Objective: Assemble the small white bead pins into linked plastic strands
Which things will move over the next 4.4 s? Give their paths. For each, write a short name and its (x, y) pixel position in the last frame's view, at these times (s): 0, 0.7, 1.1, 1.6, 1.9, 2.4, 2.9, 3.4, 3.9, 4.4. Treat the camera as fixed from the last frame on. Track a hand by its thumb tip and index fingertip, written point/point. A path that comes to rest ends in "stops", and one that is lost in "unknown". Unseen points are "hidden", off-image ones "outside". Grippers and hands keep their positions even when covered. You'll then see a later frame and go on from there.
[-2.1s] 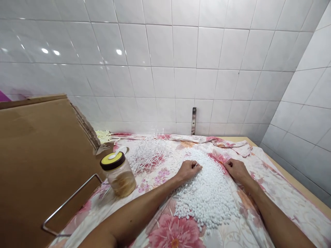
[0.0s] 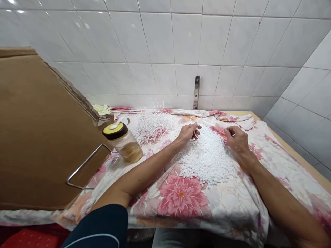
white branched plastic sprig: (198, 134) (210, 135) (215, 134) (222, 131) (222, 129) (224, 130) (222, 131) (220, 133) stops
left hand: (200, 121)/(201, 129) (208, 128)/(209, 129) (213, 139)/(213, 128) (203, 135)/(207, 126) (201, 129)/(203, 126) (201, 129)/(201, 126) (211, 142)/(214, 139) (217, 143)/(214, 140) (198, 133)/(203, 127) (201, 136)/(200, 132)
right hand: (226, 130)/(225, 132) (212, 137)/(215, 143) (219, 131)/(218, 137) (228, 126)/(226, 130) (229, 127)/(226, 130) (233, 125)/(230, 127) (231, 126)/(227, 129) (229, 128)/(225, 131) stops

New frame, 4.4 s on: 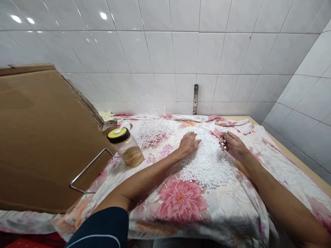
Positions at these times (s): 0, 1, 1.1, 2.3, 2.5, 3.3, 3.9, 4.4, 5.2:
white branched plastic sprig: (216, 138) (210, 138) (210, 138) (209, 134) (208, 137) (209, 139) (207, 134) (209, 135) (210, 139)
left hand: (200, 141)/(199, 136) (201, 128)/(198, 132) (201, 128)/(198, 132) (206, 134)/(198, 132) (207, 134)/(200, 132) (207, 135)/(200, 133) (203, 130)/(195, 130) (207, 134)/(201, 133) (216, 142)/(210, 143)
right hand: (224, 134)/(222, 137) (222, 136)/(220, 139) (222, 135)/(220, 139) (222, 133)/(219, 136) (215, 141)/(214, 141) (210, 145)/(214, 146) (220, 132)/(215, 139) (214, 142)/(215, 142) (211, 146)/(214, 146)

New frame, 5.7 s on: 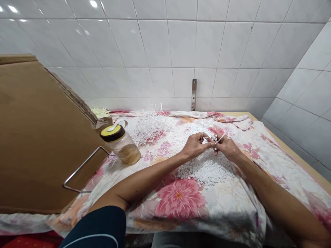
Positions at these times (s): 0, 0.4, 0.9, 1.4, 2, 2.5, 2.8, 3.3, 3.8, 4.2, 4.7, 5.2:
white branched plastic sprig: (211, 139) (215, 146) (207, 135) (208, 136) (209, 140) (211, 140) (211, 141) (206, 135) (208, 136) (205, 137) stops
left hand: (217, 145)/(211, 143) (215, 149)/(213, 148) (214, 137)/(209, 141) (213, 137)/(207, 140) (218, 147)/(210, 147) (219, 148)/(212, 148) (215, 147)/(210, 148) (213, 137)/(207, 141) (215, 140)/(210, 142) stops
right hand: (208, 144)/(212, 144) (209, 141)/(211, 143) (211, 141)/(213, 141) (214, 138)/(215, 141) (212, 139)/(216, 140) (210, 142)/(215, 144) (210, 143)/(215, 143) (213, 136)/(216, 141) (212, 139)/(214, 140) (212, 140)/(214, 141) (213, 138)/(214, 139) (211, 141)/(213, 142)

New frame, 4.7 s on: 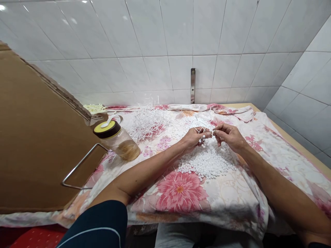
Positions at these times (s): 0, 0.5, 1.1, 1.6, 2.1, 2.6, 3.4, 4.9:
white branched plastic sprig: (205, 131) (204, 131) (205, 132) (204, 134) (204, 132) (196, 141) (193, 142) (191, 144)
left hand: (215, 134)/(210, 135) (215, 133)/(209, 136) (213, 134)/(210, 134) (214, 134)/(208, 136) (213, 136)/(210, 136) (205, 145)/(201, 146) (202, 146)/(199, 148) (200, 145)/(198, 147)
right hand: (214, 131)/(215, 132) (211, 134)/(214, 135) (214, 131)/(215, 134) (211, 134)/(214, 134) (210, 134)/(214, 136) (203, 144)/(207, 144) (202, 146)/(204, 146) (203, 145)/(203, 143)

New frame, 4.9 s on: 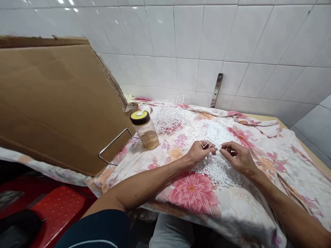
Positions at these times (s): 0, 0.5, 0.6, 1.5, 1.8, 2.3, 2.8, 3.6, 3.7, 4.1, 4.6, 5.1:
left hand: (220, 150)/(216, 151) (221, 151)/(217, 152) (221, 151)/(218, 152) (223, 150)/(216, 154) (220, 151)/(212, 156) (223, 151)/(215, 156) (221, 150)/(215, 155) (221, 150)/(216, 155) (222, 151)/(215, 155) (222, 152)/(215, 155) (215, 142)/(210, 145) (223, 152)/(214, 156)

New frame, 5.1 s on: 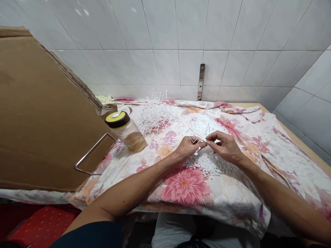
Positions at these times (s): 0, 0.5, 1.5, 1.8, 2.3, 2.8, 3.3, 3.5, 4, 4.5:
left hand: (210, 143)/(203, 149) (206, 144)/(203, 147) (205, 137)/(203, 140) (207, 138)/(206, 141) (208, 139)/(206, 142) (205, 138)/(198, 144) (208, 140)/(202, 142) (208, 141)/(202, 145) (210, 147)/(204, 150) (208, 144)/(204, 148)
right hand: (207, 142)/(207, 141) (207, 147)/(211, 145) (212, 137)/(213, 137) (205, 142)/(206, 139) (206, 141)/(208, 139) (206, 150)/(208, 148) (213, 139)/(213, 140) (212, 140)/(211, 141) (204, 144)/(205, 145) (208, 144)/(209, 145)

